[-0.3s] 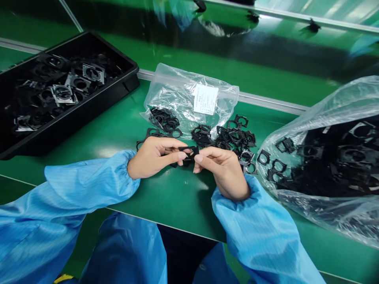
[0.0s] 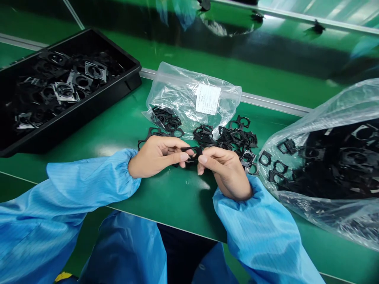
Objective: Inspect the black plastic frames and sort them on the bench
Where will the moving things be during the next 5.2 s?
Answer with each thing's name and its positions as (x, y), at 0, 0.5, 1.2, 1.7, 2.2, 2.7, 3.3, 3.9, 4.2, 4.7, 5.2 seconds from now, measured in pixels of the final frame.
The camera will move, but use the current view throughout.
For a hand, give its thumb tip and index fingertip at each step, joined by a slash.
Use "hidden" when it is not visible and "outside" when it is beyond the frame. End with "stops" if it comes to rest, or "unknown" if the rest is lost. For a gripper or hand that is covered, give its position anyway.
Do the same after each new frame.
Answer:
left hand: (195, 155)/(191, 153) (196, 159)/(190, 157) (196, 151)/(187, 152) (195, 154)/(187, 158) (196, 157)/(181, 160) (196, 158)/(186, 156) (195, 158)/(189, 152) (189, 142)/(190, 148) (194, 151)/(187, 156) stops
right hand: (195, 153)/(200, 166) (190, 156)/(197, 165) (193, 154)/(193, 156) (194, 152)/(190, 161) (197, 153)/(195, 161) (196, 153)/(195, 161) (196, 150)/(194, 155) (195, 152)/(193, 154) stops

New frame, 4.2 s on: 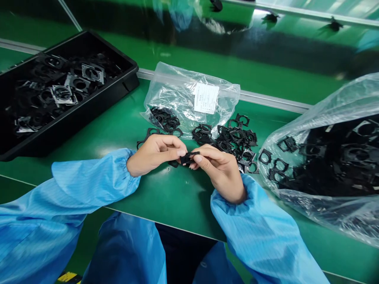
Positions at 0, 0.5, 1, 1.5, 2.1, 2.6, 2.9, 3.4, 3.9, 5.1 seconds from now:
left hand: (193, 151)/(186, 155) (194, 153)/(187, 156) (192, 152)/(187, 156) (193, 152)/(186, 152) (191, 150)/(190, 155) (191, 147)/(189, 150) (190, 148)/(188, 148) (185, 151)/(186, 151) (186, 150)/(184, 150) (193, 150)/(192, 150)
right hand: (192, 154)/(188, 158) (193, 153)/(188, 156) (192, 152)/(190, 156) (192, 152)/(192, 154) (193, 153)/(191, 156) (196, 153)/(194, 150) (193, 154)/(192, 152) (198, 152)/(190, 152) (194, 154)/(190, 151) (194, 153)/(192, 149)

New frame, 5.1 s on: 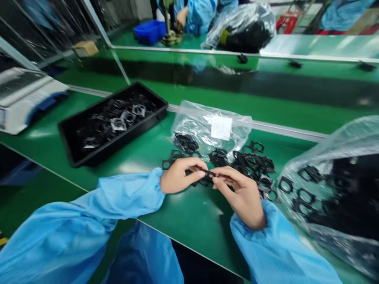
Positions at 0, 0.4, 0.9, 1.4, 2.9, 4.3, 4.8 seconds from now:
left hand: (208, 172)/(207, 172) (168, 114)/(163, 111) (184, 164)/(186, 156) (195, 177)/(202, 173) (206, 173)/(206, 175) (203, 166)/(203, 168) (202, 169)/(205, 169)
right hand: (209, 174)/(208, 171) (216, 170)/(212, 169) (199, 184)/(197, 177) (219, 169)/(217, 161) (209, 169)/(209, 157) (211, 172)/(212, 167) (208, 175)/(208, 168)

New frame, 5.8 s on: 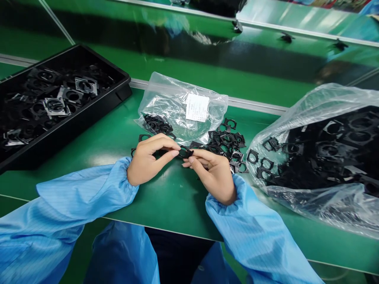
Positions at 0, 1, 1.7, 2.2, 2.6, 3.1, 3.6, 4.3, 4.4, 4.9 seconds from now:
right hand: (187, 156)/(182, 153) (185, 159)/(179, 156) (187, 157)/(180, 157) (186, 156)/(180, 156) (186, 157)/(179, 159) (188, 157)/(179, 158) (189, 159)/(183, 144) (180, 161)/(183, 157) (182, 159)/(184, 156) (185, 157)/(184, 154)

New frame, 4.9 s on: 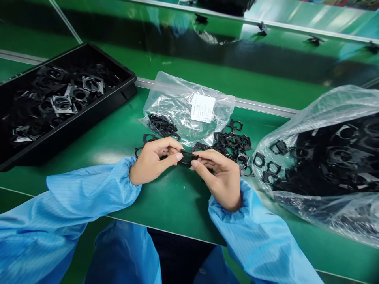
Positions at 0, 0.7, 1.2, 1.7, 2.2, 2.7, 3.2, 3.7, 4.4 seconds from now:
left hand: (187, 154)/(182, 151) (187, 151)/(185, 152) (186, 158)/(186, 154) (187, 154)/(182, 155) (187, 160)/(186, 160) (191, 162)/(188, 163) (192, 163)/(183, 169) (191, 161)/(185, 162) (192, 163)/(186, 162)
right hand: (190, 159)/(189, 156) (199, 154)/(190, 150) (195, 155)/(191, 148) (188, 159)/(185, 164) (191, 158)/(187, 168) (189, 158)/(192, 166) (189, 159)/(193, 170) (190, 157)/(192, 170) (187, 159)/(187, 160)

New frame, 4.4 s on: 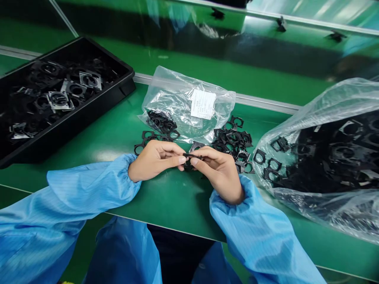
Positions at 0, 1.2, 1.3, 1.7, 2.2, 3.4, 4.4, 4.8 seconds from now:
left hand: (192, 159)/(186, 159) (189, 155)/(184, 153) (188, 154)/(182, 152) (188, 159)/(185, 155) (187, 158)/(186, 156) (191, 159)/(178, 163) (191, 160)/(185, 160) (192, 164)/(185, 163)
right hand: (187, 156)/(187, 157) (184, 160)/(184, 154) (182, 162)/(183, 155) (186, 160)/(182, 154) (191, 155)/(188, 159) (192, 157)/(190, 165) (191, 153)/(188, 166) (190, 155)/(189, 157)

